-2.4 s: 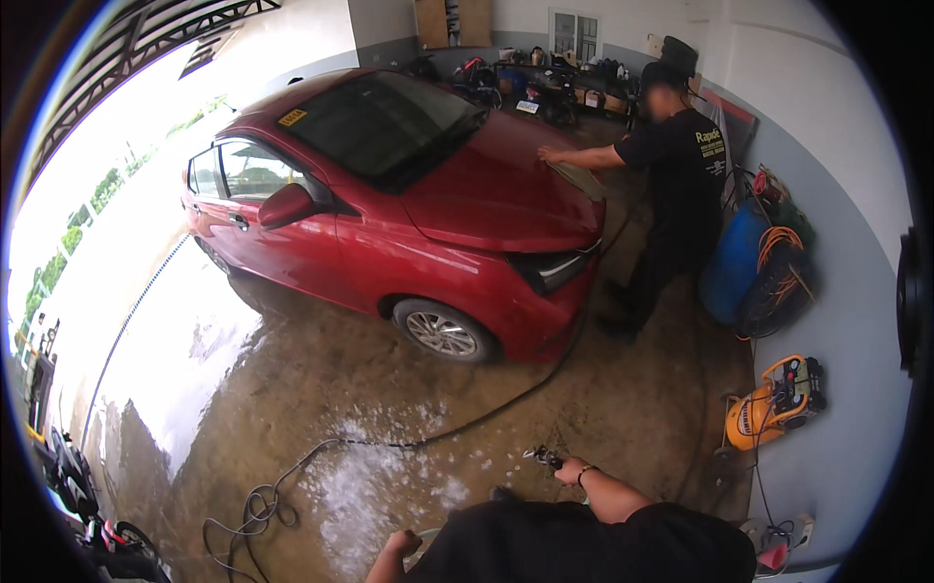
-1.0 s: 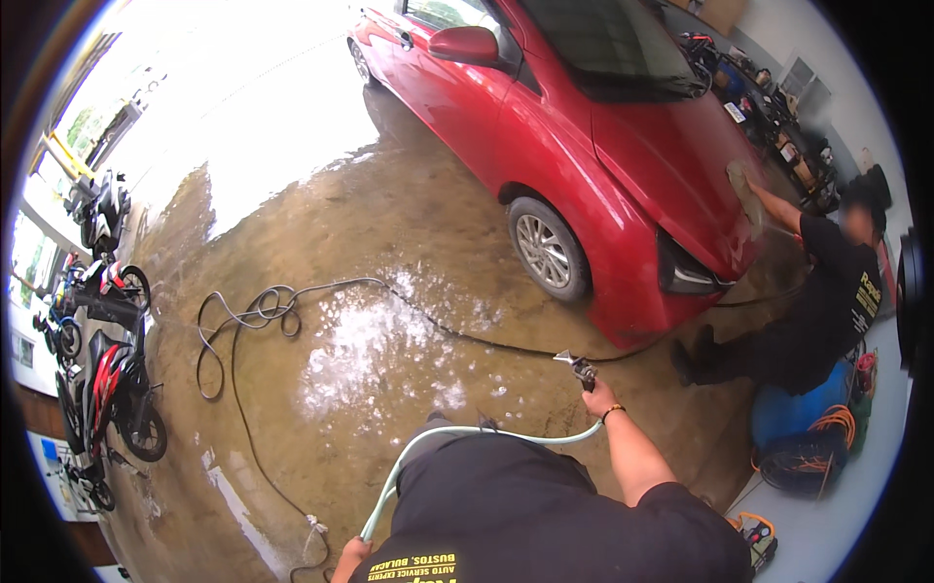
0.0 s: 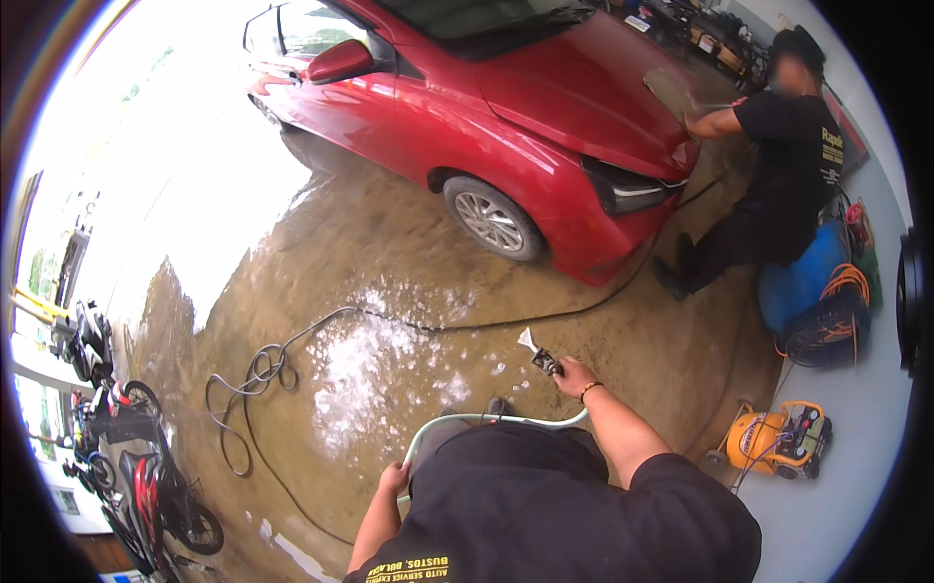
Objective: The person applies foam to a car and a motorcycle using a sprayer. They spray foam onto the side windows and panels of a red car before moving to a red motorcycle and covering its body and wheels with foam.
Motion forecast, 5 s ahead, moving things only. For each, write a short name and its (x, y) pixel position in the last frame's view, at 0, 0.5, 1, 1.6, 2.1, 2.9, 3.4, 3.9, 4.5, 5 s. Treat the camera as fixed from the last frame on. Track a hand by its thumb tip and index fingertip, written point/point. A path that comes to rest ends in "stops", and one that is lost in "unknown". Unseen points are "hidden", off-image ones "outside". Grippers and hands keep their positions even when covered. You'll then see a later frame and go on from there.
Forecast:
metal foam spray gun: (543, 359) (540, 375) (538, 372) (486, 322) (395, 271) (312, 132) (292, 141) (281, 98) (261, 58) (255, 43)
pale green hose: (489, 417) (499, 404) (489, 404) (423, 396) (339, 339) (264, 225) (252, 234) (237, 185) (237, 151) (233, 145)
left hand: (409, 461)/(404, 469) (426, 441)/(416, 443) (419, 445)/(411, 448) (386, 471)/(394, 483) (304, 411)/(305, 424) (227, 280)/(229, 293) (224, 317)/(220, 329) (214, 241)/(214, 252) (215, 223)/(214, 235) (216, 231)/(215, 245)
right hand: (556, 374)/(555, 362) (547, 396)/(545, 380) (546, 394)/(543, 379) (486, 337)/(494, 327) (393, 289)/(401, 286) (309, 147)/(313, 143) (288, 155)/(289, 150) (275, 110)/(276, 106) (257, 67)/(261, 65) (253, 53)/(258, 51)

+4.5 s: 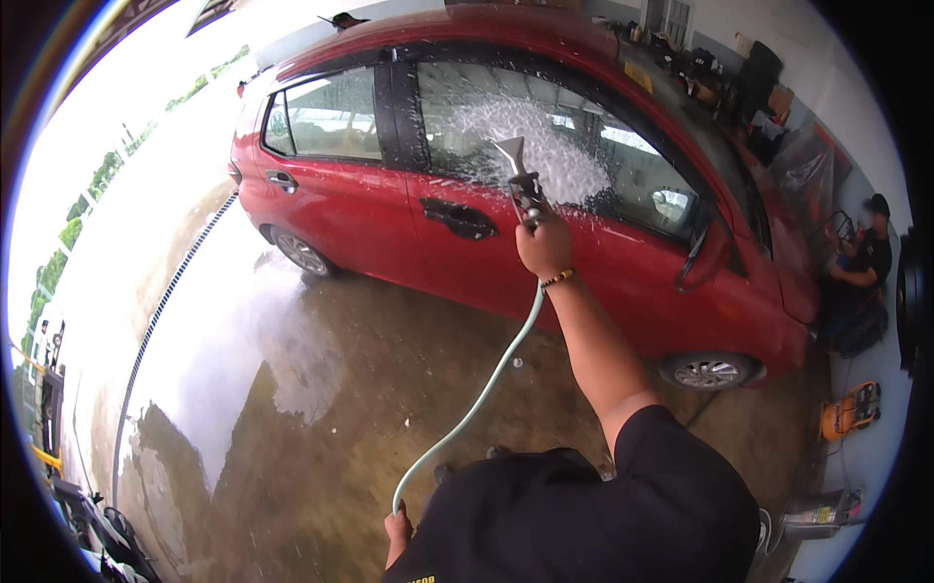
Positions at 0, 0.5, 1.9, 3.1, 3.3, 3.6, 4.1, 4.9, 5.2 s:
metal foam spray gun: (527, 194) (481, 143) (604, 265) (636, 298) (636, 299) (656, 318) (678, 329) (631, 327) (641, 319)
pale green hose: (479, 404) (442, 386) (506, 419) (509, 428) (514, 434) (520, 433) (530, 435) (518, 447) (525, 436)
left hand: (400, 499)/(407, 517) (387, 502)/(395, 520) (402, 475)/(393, 492) (404, 473)/(393, 488) (405, 474)/(392, 488) (408, 471)/(396, 482) stops
right hand: (526, 218)/(529, 215) (481, 171)/(486, 166) (591, 287)/(592, 273) (621, 319)/(622, 307) (619, 322)/(622, 316) (635, 337)/(639, 333) (655, 346)/(658, 342) (616, 352)/(624, 338) (624, 339)/(632, 327)

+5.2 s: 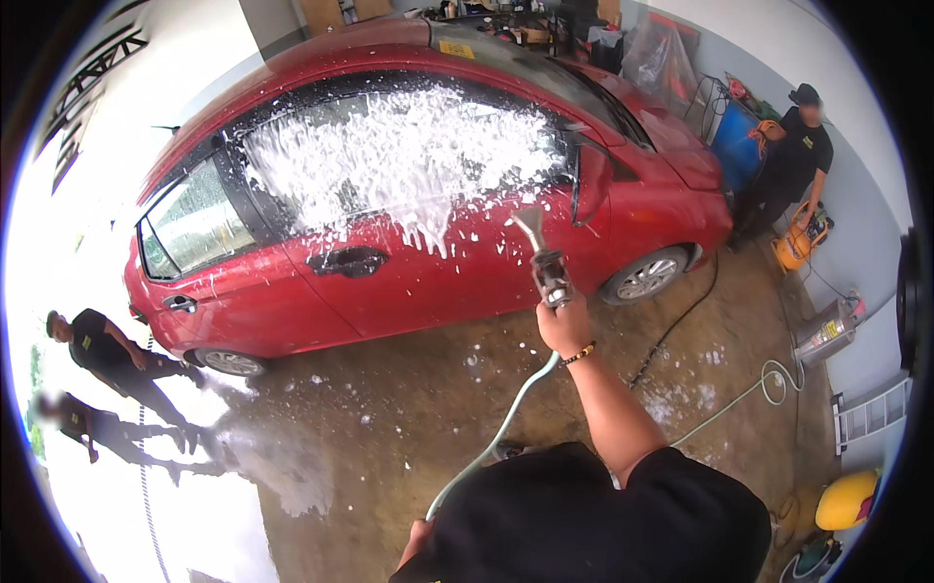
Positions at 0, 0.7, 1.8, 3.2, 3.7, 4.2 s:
metal foam spray gun: (549, 273) (538, 295) (466, 384) (433, 389) (430, 377) (432, 362)
pale green hose: (502, 430) (499, 435) (488, 455) (479, 462) (480, 468) (443, 462)
right hand: (542, 298)/(544, 283) (539, 320)/(539, 302) (468, 401)/(465, 393) (441, 399)/(435, 384) (432, 390)/(431, 380) (432, 382)/(439, 378)

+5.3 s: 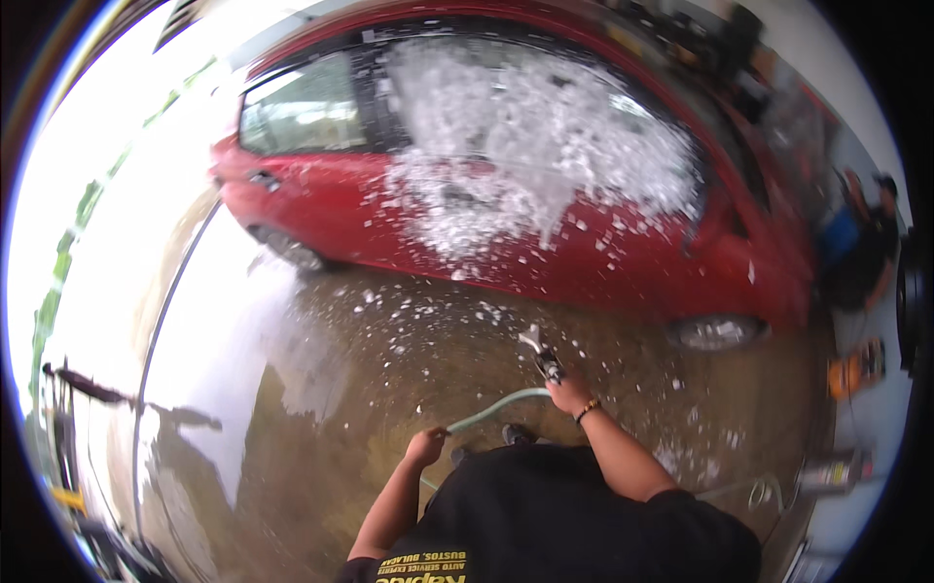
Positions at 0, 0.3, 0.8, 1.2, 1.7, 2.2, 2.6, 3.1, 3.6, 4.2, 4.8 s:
metal foam spray gun: (546, 361) (523, 380) (346, 487) outside outside outside outside outside outside outside outside
pale green hose: (496, 405) (463, 476) (386, 531) outside outside outside outside outside hidden outside outside
left hand: (442, 439)/(447, 435) (419, 495)/(418, 486) (364, 567)/(354, 565) outside outside outside outside outside outside outside outside
right hand: (547, 379)/(550, 376) (526, 397)/(527, 391) (362, 496)/(351, 490) outside outside outside outside outside outside outside outside

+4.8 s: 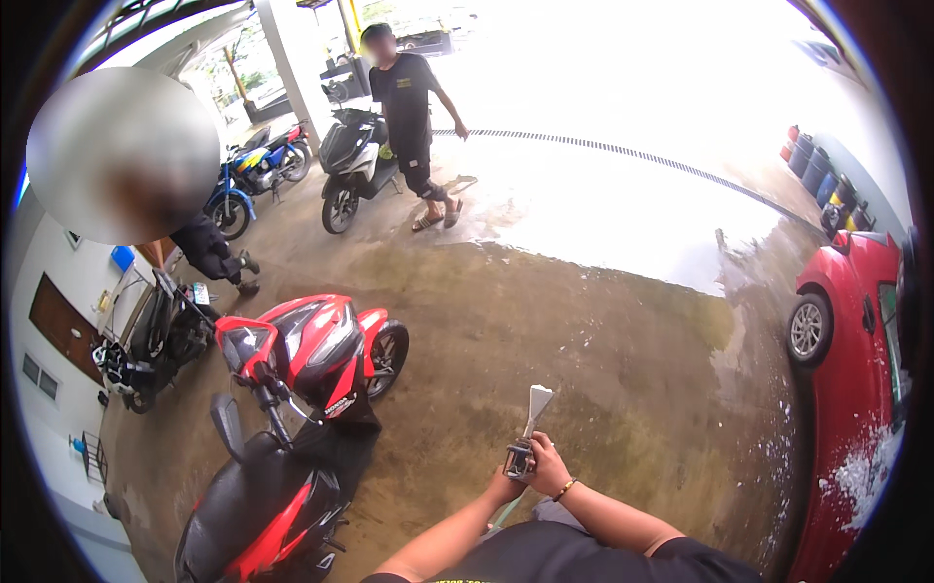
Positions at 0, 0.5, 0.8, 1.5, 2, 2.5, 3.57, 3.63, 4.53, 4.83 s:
metal foam spray gun: (521, 453) (568, 434) (589, 408) (614, 355) (602, 343) (599, 345) (580, 343) (581, 345) (453, 452) (412, 486)
pale green hose: (504, 510) (569, 480) (579, 460) (576, 426) (562, 419) (561, 427) (550, 433) (551, 435) (518, 486) (487, 526)
left hand: (533, 471)/(531, 458) (574, 457)/(564, 436) (590, 439)/(583, 407) (602, 404)/(606, 374) (601, 392)/(590, 352) (603, 391)/(593, 365) (589, 389)/(578, 365) (588, 389)/(578, 364) (501, 452)/(490, 442) (461, 485)/(448, 476)
right hand: (520, 470)/(521, 443) (571, 445)/(573, 421) (583, 424)/(589, 404) (600, 369)/(603, 356) (585, 362)/(593, 347) (582, 366)/(589, 351) (565, 365)/(573, 351) (565, 365)/(572, 351) (469, 466)/(460, 456) (428, 501)/(417, 495)

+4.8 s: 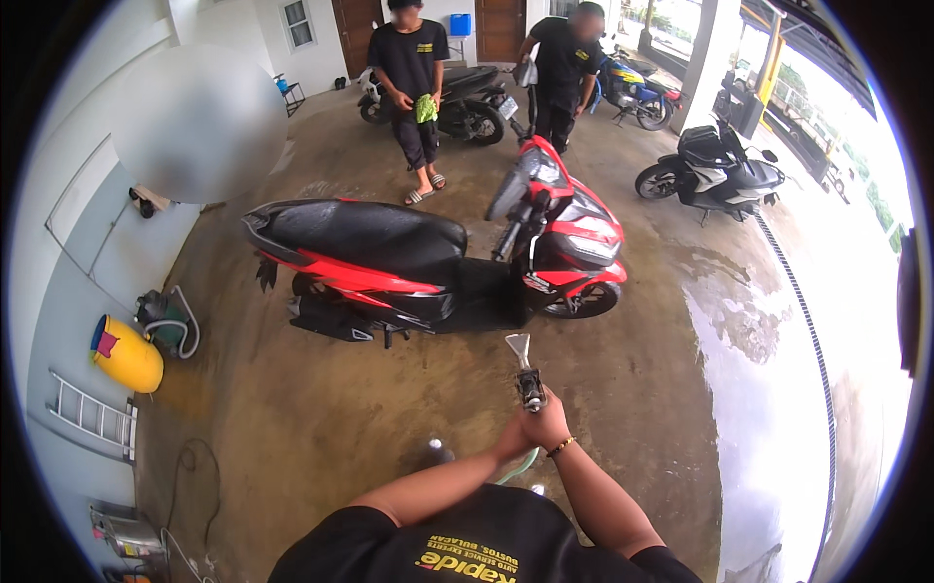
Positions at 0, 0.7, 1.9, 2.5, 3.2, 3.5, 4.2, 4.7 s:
metal foam spray gun: (528, 385) (504, 380) (617, 259) (646, 241) (608, 295) (589, 314) (637, 314) (626, 239)
pale green hose: (518, 468) (505, 454) (574, 404) (636, 354) (624, 393) (581, 427) (603, 451) (659, 372)
left hand: (548, 426)/(549, 411) (519, 422)/(525, 406) (618, 341)/(615, 318) (622, 388)/(620, 379) (566, 412)/(553, 415) (516, 500)/(502, 501) (513, 513)/(500, 521) (601, 475)/(590, 486)
right hand: (525, 406)/(526, 393) (498, 400)/(502, 387) (603, 268)/(610, 273) (640, 254)/(641, 259) (625, 308)/(623, 304) (603, 323)/(603, 320) (634, 331)/(637, 327) (634, 247)/(636, 247)

